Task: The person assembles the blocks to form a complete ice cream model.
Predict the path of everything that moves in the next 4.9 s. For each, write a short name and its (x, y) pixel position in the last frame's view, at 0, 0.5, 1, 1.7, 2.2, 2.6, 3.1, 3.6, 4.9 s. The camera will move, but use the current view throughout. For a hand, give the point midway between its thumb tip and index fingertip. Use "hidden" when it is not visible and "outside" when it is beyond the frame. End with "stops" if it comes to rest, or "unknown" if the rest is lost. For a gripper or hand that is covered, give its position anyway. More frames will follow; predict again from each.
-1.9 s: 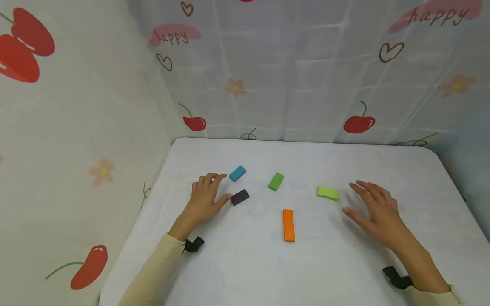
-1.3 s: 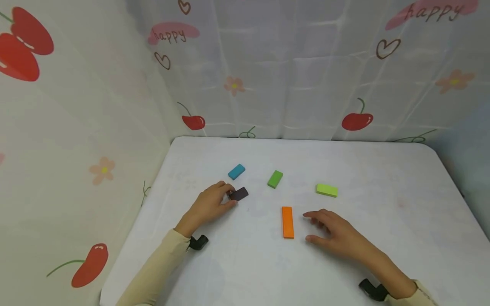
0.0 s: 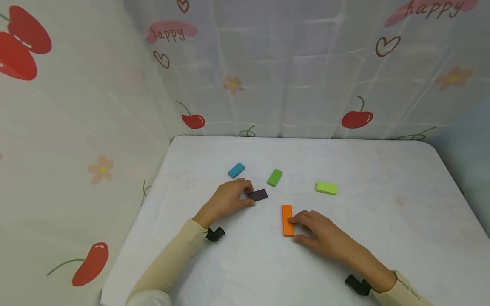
dark brown block: (258, 195) (270, 196) (281, 200) (287, 200) stops
left hand: (256, 199) (267, 200) (278, 201) (283, 202) (283, 202) (283, 202) (286, 208) (289, 217) (288, 219)
right hand: (294, 231) (294, 230) (294, 231) (293, 230) (293, 230) (293, 230) (297, 227) (327, 198) (337, 190)

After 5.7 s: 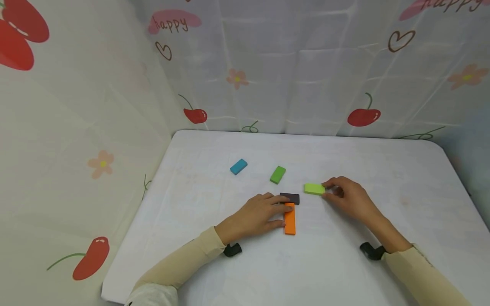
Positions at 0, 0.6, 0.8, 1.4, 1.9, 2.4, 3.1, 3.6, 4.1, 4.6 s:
light lime-green block: (315, 189) (303, 189) (299, 190) (293, 189) stops
right hand: (325, 192) (313, 192) (310, 192) (305, 192) (300, 189) (300, 189) (300, 197) (296, 204) stops

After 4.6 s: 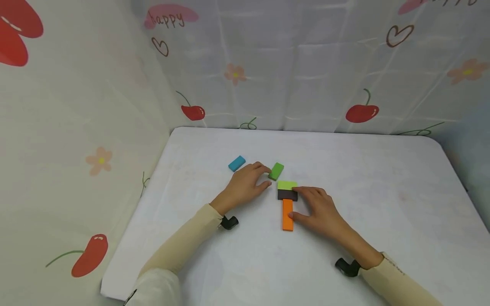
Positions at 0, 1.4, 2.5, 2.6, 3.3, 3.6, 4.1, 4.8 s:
green block: (276, 171) (274, 167) (283, 176) (284, 176) (287, 176) stops
left hand: (273, 178) (271, 168) (279, 177) stops

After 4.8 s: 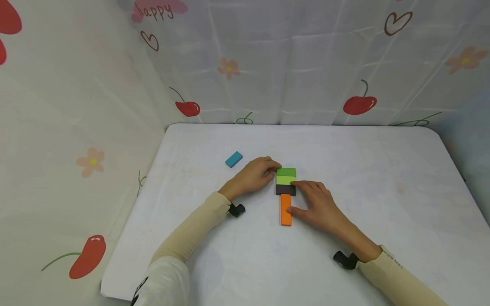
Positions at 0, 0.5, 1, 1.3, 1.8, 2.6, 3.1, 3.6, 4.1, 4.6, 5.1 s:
blue block: (234, 159) (234, 159) (234, 159) (235, 159) (239, 160) (247, 158) (256, 158) (266, 159) (277, 161) (281, 163) (283, 163)
left hand: (279, 171) (253, 160) (234, 161) (236, 163) (238, 163) (245, 162) (254, 162) (264, 163) (274, 165) (278, 165) (275, 160)

